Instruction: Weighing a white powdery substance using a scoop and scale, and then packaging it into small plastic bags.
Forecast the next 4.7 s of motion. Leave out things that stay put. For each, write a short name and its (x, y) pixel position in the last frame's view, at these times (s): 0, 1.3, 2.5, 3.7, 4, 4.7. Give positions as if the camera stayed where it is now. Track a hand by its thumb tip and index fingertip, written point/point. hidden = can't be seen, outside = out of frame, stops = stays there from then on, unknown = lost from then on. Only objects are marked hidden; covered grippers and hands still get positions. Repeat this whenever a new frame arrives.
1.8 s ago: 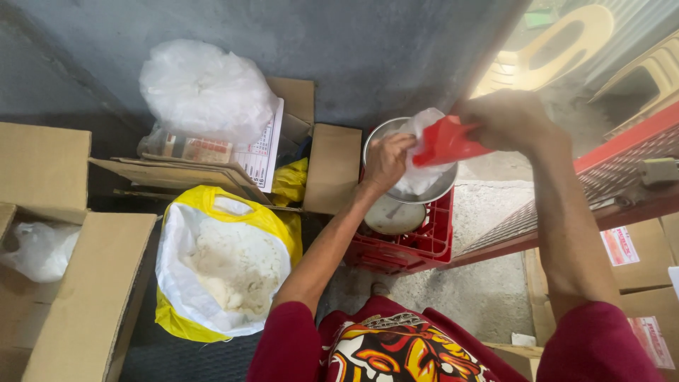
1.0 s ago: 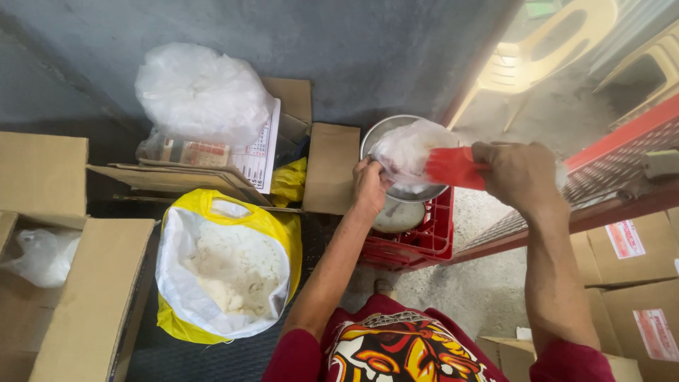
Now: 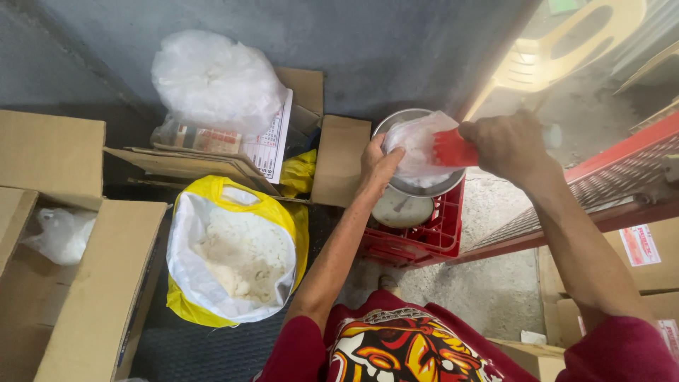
red plastic scoop: (460, 147) (468, 150) (341, 175) (231, 232) (242, 212) (234, 230)
small clear plastic bag: (419, 150) (421, 152) (403, 147) stops
left hand: (403, 148)/(391, 134) (387, 126)/(384, 111) (235, 218)/(204, 209) (215, 292)/(174, 291) (219, 295)/(173, 294) (225, 299)/(186, 302)
right hand: (479, 131)/(471, 140) (478, 135)/(481, 145) (368, 178)/(379, 163) (230, 225)/(229, 225) (233, 245)/(233, 238) (240, 230)/(236, 231)

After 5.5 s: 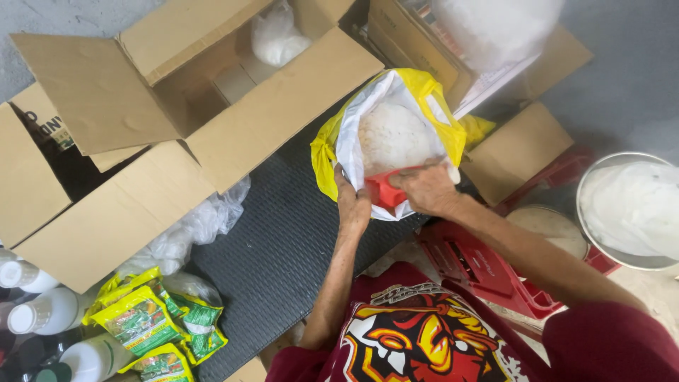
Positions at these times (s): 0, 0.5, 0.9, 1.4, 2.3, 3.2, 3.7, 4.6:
red plastic scoop: (389, 188) (390, 189) (389, 177) (411, 170) (427, 168) (450, 166) (508, 177) outside
left hand: (360, 190)/(335, 165) (364, 189)/(337, 167) (370, 193)/(334, 166) (358, 169)/(329, 137) (369, 161)/(358, 156) (366, 162)/(369, 147) (411, 150)/(425, 129) (611, 200)/(601, 171)
right hand: (411, 190)/(397, 183) (406, 193)/(401, 182) (406, 187)/(409, 174) (430, 187)/(439, 183) (446, 191)/(458, 190) (463, 195)/(478, 196) (516, 215)/(533, 220) outside

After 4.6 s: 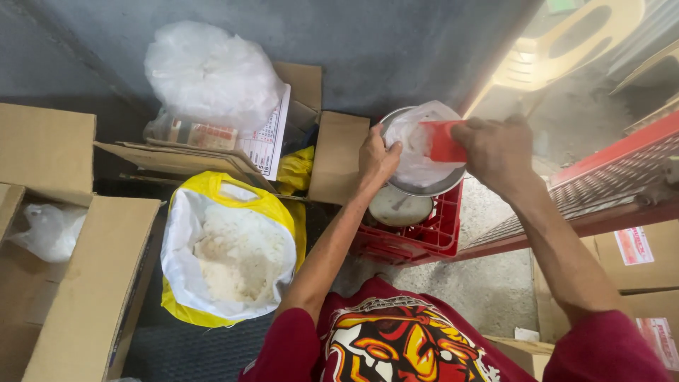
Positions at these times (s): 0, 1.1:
red plastic scoop: (446, 141) (430, 143)
left hand: (400, 141)/(380, 124) (399, 134)/(386, 110)
right hand: (462, 140)/(459, 138) (452, 144)/(443, 139)

